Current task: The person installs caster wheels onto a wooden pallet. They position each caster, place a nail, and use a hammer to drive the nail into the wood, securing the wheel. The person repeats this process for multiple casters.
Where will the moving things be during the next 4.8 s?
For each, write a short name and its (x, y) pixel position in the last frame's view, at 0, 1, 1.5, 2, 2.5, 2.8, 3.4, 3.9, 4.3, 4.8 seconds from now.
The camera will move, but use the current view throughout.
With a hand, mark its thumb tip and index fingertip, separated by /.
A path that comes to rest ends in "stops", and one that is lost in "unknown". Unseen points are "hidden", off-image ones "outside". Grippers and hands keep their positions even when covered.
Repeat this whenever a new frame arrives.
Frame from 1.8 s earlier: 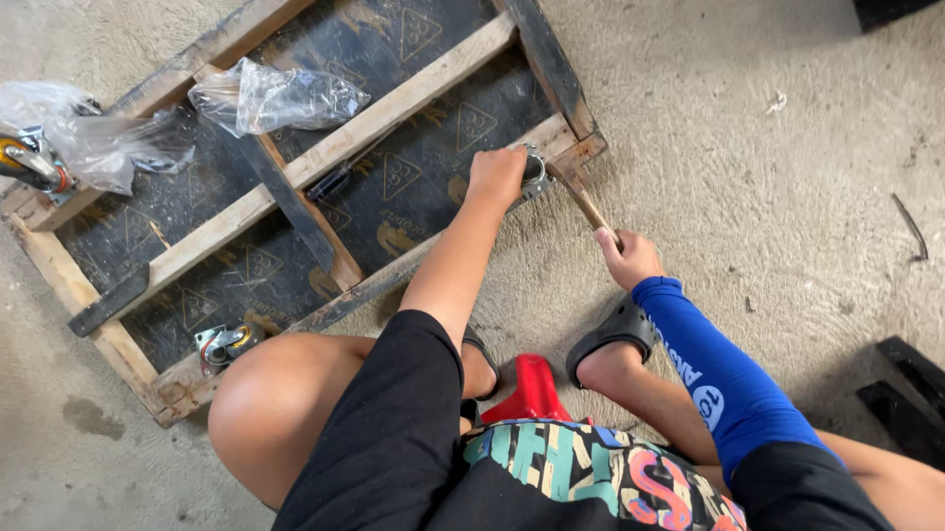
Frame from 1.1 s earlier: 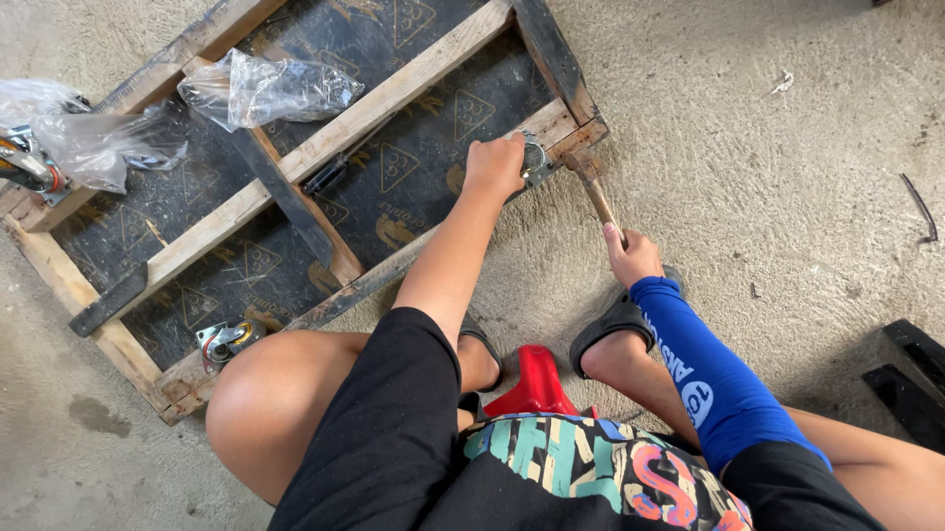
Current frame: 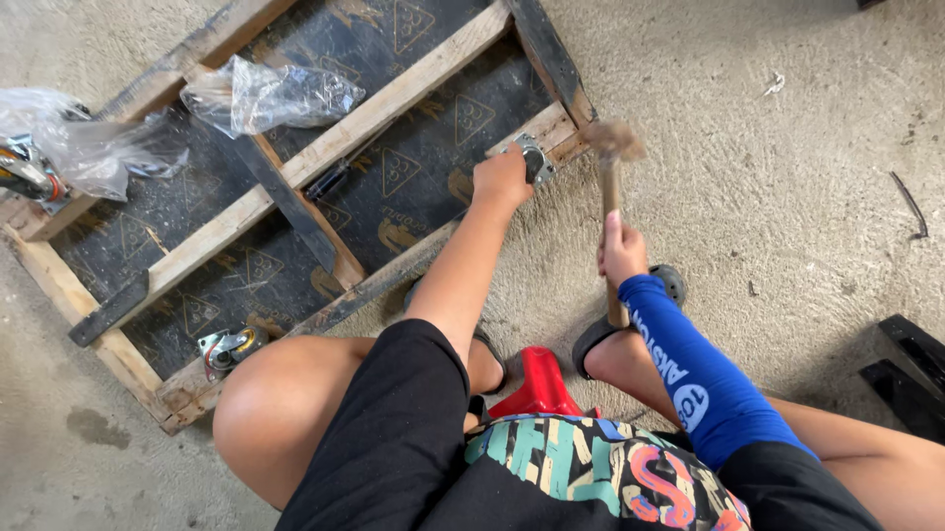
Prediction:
wooden-handled claw hammer: (611, 199) (589, 216) (599, 205) (598, 201) (605, 194) (590, 197) (595, 201) (596, 165) (576, 172) (588, 158)
left hand: (530, 189)/(513, 157) (533, 186)/(511, 153) (537, 189)/(512, 152) (530, 186)/(507, 138) (534, 191)/(508, 154) (531, 194)/(506, 155) (527, 190)/(509, 157) (527, 195)/(506, 162) (525, 193)/(508, 160) (523, 205)/(491, 167)
right hand: (609, 211)/(599, 245) (588, 218)/(581, 255) (609, 205)/(596, 245) (603, 204)/(590, 242) (608, 203)/(590, 235) (594, 210)/(596, 253) (598, 209)/(591, 247) (599, 176)/(590, 212) (577, 185)/(587, 224) (601, 173)/(610, 210)

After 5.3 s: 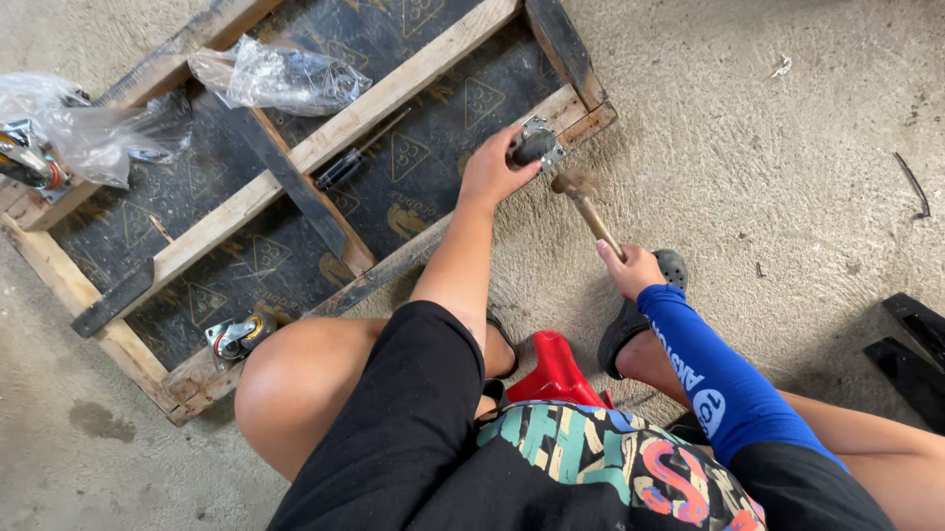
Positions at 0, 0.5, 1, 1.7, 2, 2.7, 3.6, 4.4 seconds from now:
wooden-handled claw hammer: (596, 224) (582, 216) (582, 214) (746, 49) (664, 39) (640, 120) (614, 134) (598, 121)
left hand: (542, 164)/(522, 120) (539, 164)/(516, 135) (541, 155)/(515, 134) (456, 119)/(447, 127) unknown
right hand: (600, 244)/(615, 274) (586, 238)/(596, 267) (583, 229)/(596, 264) (744, 88)/(810, 58) (683, 64)/(752, 41) (658, 135)/(694, 146) (635, 143)/(653, 165) (615, 135)/(642, 157)

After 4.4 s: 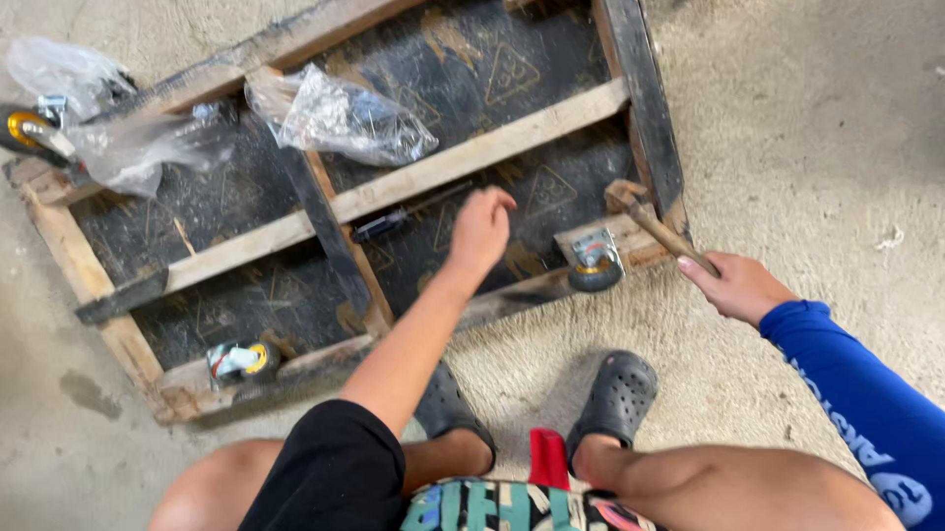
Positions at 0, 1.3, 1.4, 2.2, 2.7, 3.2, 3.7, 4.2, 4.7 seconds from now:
wooden-handled claw hammer: (669, 239) (724, 285) (722, 284) (721, 287) (720, 294) (658, 302) (634, 315) (671, 298) (711, 227)
small metal nail: hidden hidden (567, 215) (561, 225) (569, 229) (572, 230) stops
left hand: (500, 205)/(508, 202) (585, 222)/(587, 202) (565, 230)/(563, 206) (561, 224)/(561, 217) (569, 233)/(568, 225) (569, 236)/(568, 230) (565, 242)/(567, 235) (569, 241)/(566, 233) (588, 239)/(586, 231)
right hand: (683, 264)/(704, 290) (721, 313)/(733, 331) (719, 312)/(731, 331) (719, 315)/(727, 335) (716, 323)/(720, 337) (655, 343)/(663, 342) (634, 347)/(651, 344) (664, 339)/(679, 333) (669, 258)/(675, 275)

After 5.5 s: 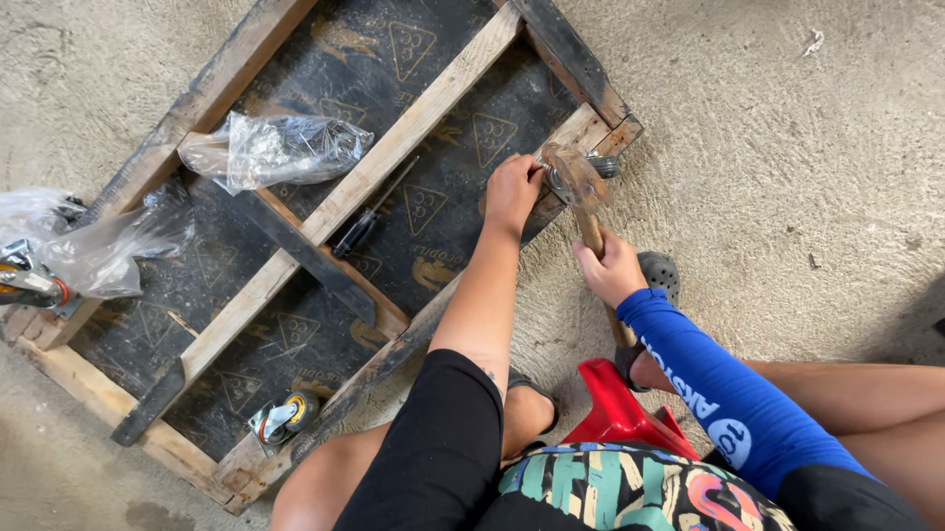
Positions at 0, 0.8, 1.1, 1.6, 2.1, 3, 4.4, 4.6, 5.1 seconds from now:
wooden-handled claw hammer: (594, 233) (601, 222) (617, 214) (593, 230) (630, 195) (590, 222) (587, 233) (598, 218) (606, 199)
left hand: (545, 167)/(540, 164) (543, 176)/(534, 162) (504, 264)/(464, 233) (492, 270)/(448, 238) stops
right hand: (575, 243)/(581, 246) (585, 236)/(590, 238) (591, 258)/(598, 265) (582, 279)/(588, 287) (600, 264)/(606, 270) (576, 281)/(581, 289) (585, 284)/(591, 284) (593, 273)/(597, 273) (594, 259)/(597, 262)

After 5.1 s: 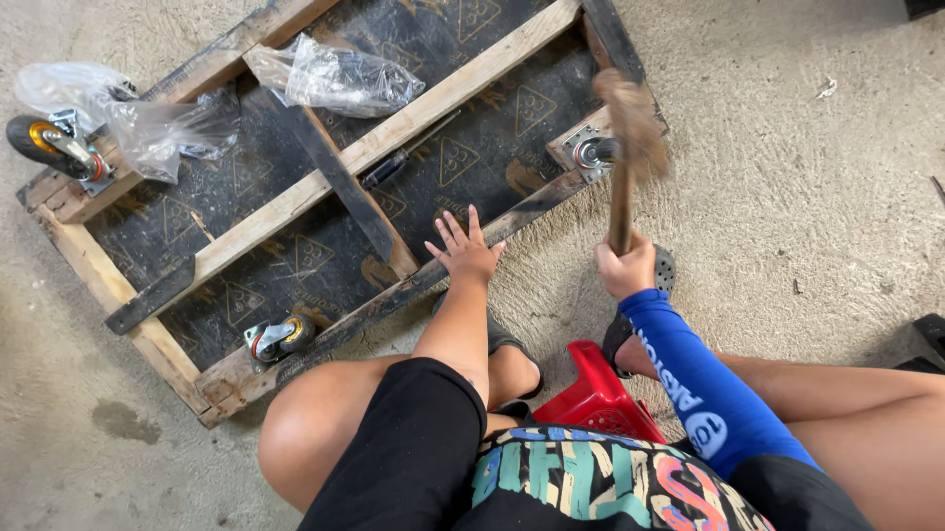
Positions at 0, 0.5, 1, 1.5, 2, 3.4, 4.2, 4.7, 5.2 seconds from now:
wooden-handled claw hammer: (623, 189) (646, 191) (593, 222) (610, 219) (611, 216) (625, 224) (620, 183) (630, 218) (621, 224)
right hand: (602, 243)/(604, 248) (606, 240)/(610, 243) (592, 253)/(596, 245) (596, 258)/(600, 263) (593, 271)/(598, 279) (626, 269)/(638, 286) (619, 236)/(632, 249) (635, 270)/(647, 281) (622, 266)/(634, 275)

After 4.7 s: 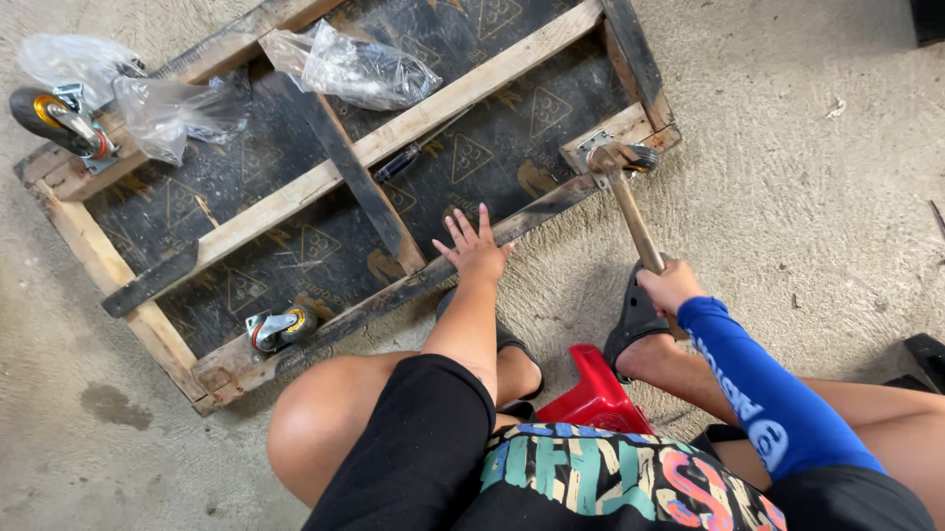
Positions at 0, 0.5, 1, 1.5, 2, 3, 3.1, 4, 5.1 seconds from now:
wooden-handled claw hammer: (636, 226) (628, 231) (623, 213) (622, 186) (617, 242) (614, 211) (622, 182) (590, 177) (600, 220)
right hand: (639, 277)/(650, 289) (627, 272)/(638, 282) (612, 250)/(615, 268) (604, 234)/(609, 245) (606, 287)/(613, 303) (607, 245)/(613, 254) (607, 234)/(611, 245) (583, 232)/(590, 241) (600, 222)/(592, 239)

